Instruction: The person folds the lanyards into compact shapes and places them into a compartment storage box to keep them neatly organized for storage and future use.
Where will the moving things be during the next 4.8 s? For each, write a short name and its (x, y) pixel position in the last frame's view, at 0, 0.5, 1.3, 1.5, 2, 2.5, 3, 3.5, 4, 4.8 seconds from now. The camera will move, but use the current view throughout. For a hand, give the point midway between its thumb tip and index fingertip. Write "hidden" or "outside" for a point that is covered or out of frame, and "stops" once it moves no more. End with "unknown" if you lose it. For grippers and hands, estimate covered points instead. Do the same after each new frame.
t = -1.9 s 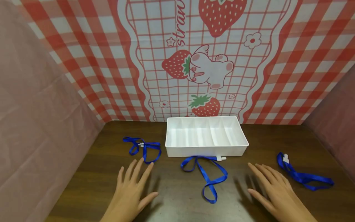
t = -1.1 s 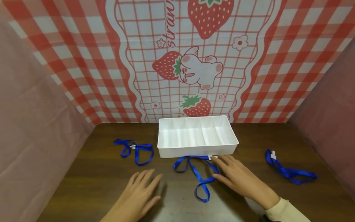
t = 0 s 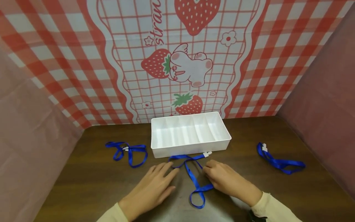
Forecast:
blue lanyard with white clip: (191, 176) (194, 182) (194, 186) (196, 185) (209, 189) (215, 197) (209, 198) (206, 200) (203, 195) (199, 176)
left hand: (181, 177) (197, 165) (201, 161) (204, 159) (214, 167) (206, 161) (203, 173) (199, 184) (188, 184) (165, 176)
right hand: (210, 173) (208, 185) (204, 190) (208, 177) (213, 159) (210, 168) (206, 178) (201, 185) (199, 188) (207, 180)

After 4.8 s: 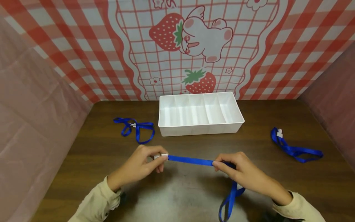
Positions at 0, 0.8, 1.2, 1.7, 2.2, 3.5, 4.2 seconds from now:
blue lanyard with white clip: (208, 163) (203, 159) (202, 161) (196, 162) (196, 161) (197, 158) (191, 162)
left hand: (172, 159) (154, 157) (146, 160) (137, 158) (131, 158) (130, 161) (122, 166)
right hand: (217, 166) (234, 163) (247, 162) (254, 169) (263, 162) (277, 155) (272, 155)

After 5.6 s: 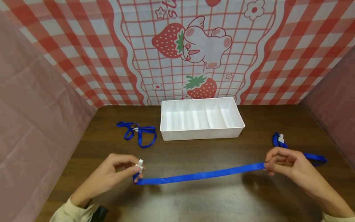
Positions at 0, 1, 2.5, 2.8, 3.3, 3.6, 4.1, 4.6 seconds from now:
blue lanyard with white clip: (197, 176) (196, 183) (192, 183) (203, 167) (204, 165) (202, 163) (205, 162) (207, 159)
left hand: (144, 169) (175, 171) (210, 170) (214, 164) (215, 166) (213, 164) (211, 163) (210, 161)
right hand: (268, 162) (243, 165) (213, 163) (216, 161) (220, 158) (219, 158) (222, 158) (229, 155)

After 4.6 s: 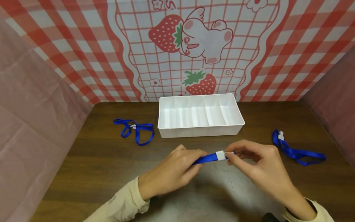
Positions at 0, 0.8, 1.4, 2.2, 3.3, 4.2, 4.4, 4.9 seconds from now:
blue lanyard with white clip: (206, 158) (210, 158) (206, 163) (208, 172) (206, 168) (207, 171) (207, 173) (207, 169)
left hand: (209, 160) (198, 157) (182, 163) (169, 178) (169, 166) (172, 179) (171, 181) (168, 176)
right hand: (229, 155) (241, 153) (251, 157) (253, 163) (251, 166) (251, 163) stops

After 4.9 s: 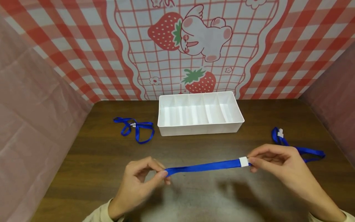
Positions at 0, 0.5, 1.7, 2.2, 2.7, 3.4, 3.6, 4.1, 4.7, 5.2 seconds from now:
blue lanyard with white clip: (206, 166) (200, 169) (196, 173) (194, 167) (197, 164) (200, 163) (205, 163) (205, 161) (206, 161) (206, 164)
left hand: (168, 173) (163, 168) (162, 173) (173, 165) (189, 160) (203, 161) (205, 161) (211, 158) (214, 160) (206, 167)
right hand: (253, 158) (247, 161) (235, 163) (229, 165) (225, 163) (213, 160) (212, 159) (213, 158) (217, 158) (223, 159)

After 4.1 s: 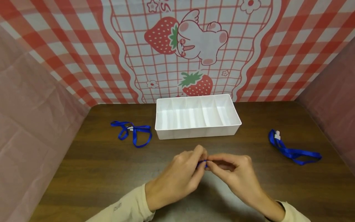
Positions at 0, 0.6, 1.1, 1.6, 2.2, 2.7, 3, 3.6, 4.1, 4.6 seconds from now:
blue lanyard with white clip: (202, 164) (204, 164) (203, 167) (201, 171) (195, 178) (192, 182) (194, 181) (200, 185) (201, 176) (200, 170)
left hand: (208, 161) (211, 163) (203, 171) (199, 176) (184, 184) (180, 178) (182, 182) (191, 194) (201, 179) (209, 167)
right hand: (210, 161) (214, 161) (220, 162) (219, 166) (217, 174) (215, 176) (217, 174) (218, 171) (212, 172) (212, 167)

